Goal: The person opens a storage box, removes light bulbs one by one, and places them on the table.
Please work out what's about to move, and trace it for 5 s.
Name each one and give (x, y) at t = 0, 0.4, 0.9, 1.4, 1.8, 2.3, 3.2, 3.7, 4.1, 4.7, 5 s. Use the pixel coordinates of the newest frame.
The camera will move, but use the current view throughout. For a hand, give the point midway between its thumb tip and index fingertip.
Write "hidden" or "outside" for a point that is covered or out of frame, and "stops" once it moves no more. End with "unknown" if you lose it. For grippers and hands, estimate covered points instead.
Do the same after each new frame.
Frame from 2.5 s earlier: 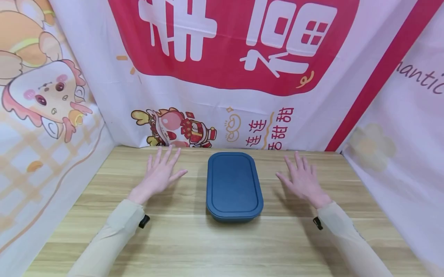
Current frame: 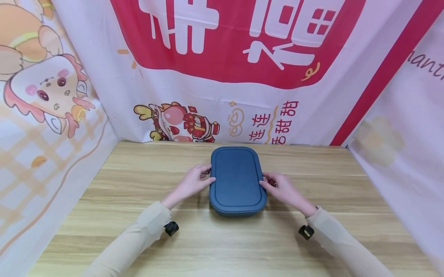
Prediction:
dark blue box lid: (237, 179) (238, 179) (237, 178) (233, 176) (224, 176) (210, 176) (184, 181) (170, 178) (162, 180) (159, 185) (160, 187)
left hand: (211, 171) (211, 171) (211, 171) (207, 169) (199, 169) (185, 169) (160, 172) (146, 170) (140, 172) (138, 178) (139, 179)
right hand: (257, 178) (256, 178) (256, 179) (253, 178) (244, 179) (231, 184) (205, 190) (190, 186) (183, 189) (179, 191) (180, 193)

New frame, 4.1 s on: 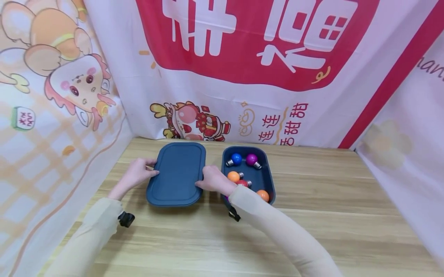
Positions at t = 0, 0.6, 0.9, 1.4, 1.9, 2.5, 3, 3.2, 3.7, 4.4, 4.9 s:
dark blue box lid: (177, 174) (174, 179) (174, 181) stops
left hand: (156, 166) (153, 172) (154, 173) (153, 178) (152, 179) (154, 176) (154, 169) (160, 164) (181, 160) (207, 164) (217, 171)
right hand: (196, 183) (192, 186) (193, 187) (191, 189) (191, 189) (191, 189) (189, 182) (189, 177) (201, 170) (223, 170) (235, 176)

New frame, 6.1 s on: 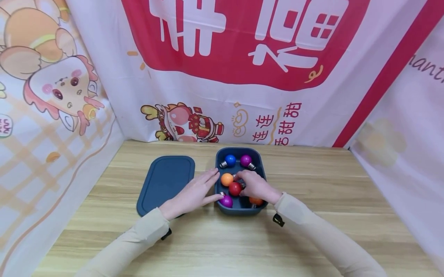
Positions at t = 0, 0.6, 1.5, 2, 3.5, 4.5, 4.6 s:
red light bulb: (236, 189) (235, 188) (237, 186) (242, 178) (271, 163) (283, 171) (284, 171)
right hand: (232, 186) (232, 187) (233, 185) (237, 180) (267, 165) (280, 171) (281, 172)

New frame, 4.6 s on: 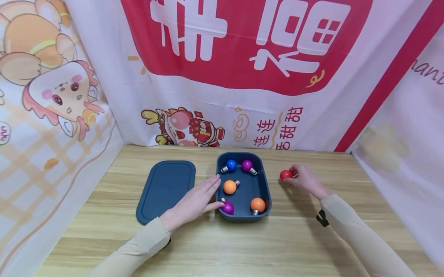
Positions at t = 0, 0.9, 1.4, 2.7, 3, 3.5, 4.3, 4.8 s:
right hand: (282, 177) (284, 178) (284, 177) (283, 173) (277, 172) (264, 175) (242, 182) (232, 183)

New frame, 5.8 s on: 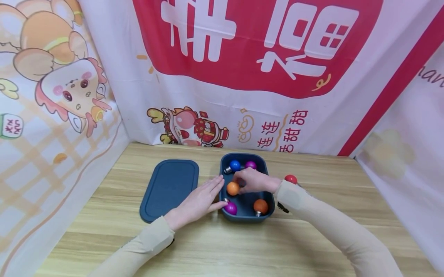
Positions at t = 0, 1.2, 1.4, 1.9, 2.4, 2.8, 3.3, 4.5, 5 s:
orange light bulb: (234, 188) (238, 189) (240, 188) (245, 181) (253, 171) (266, 164) (281, 163) (304, 174) (306, 179)
right hand: (232, 187) (234, 189) (236, 187) (243, 181) (250, 171) (263, 165) (276, 164) (299, 175) (302, 180)

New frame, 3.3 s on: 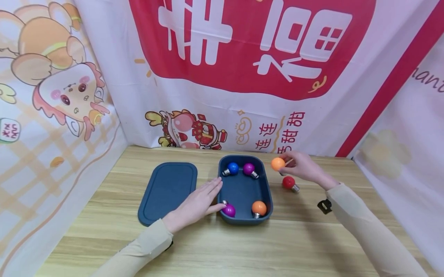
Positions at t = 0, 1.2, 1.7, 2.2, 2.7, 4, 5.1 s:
orange light bulb: (278, 165) (301, 175) (304, 180) (304, 183) stops
right hand: (274, 165) (297, 176) (300, 181) (299, 183) (299, 183) (302, 179) (290, 178)

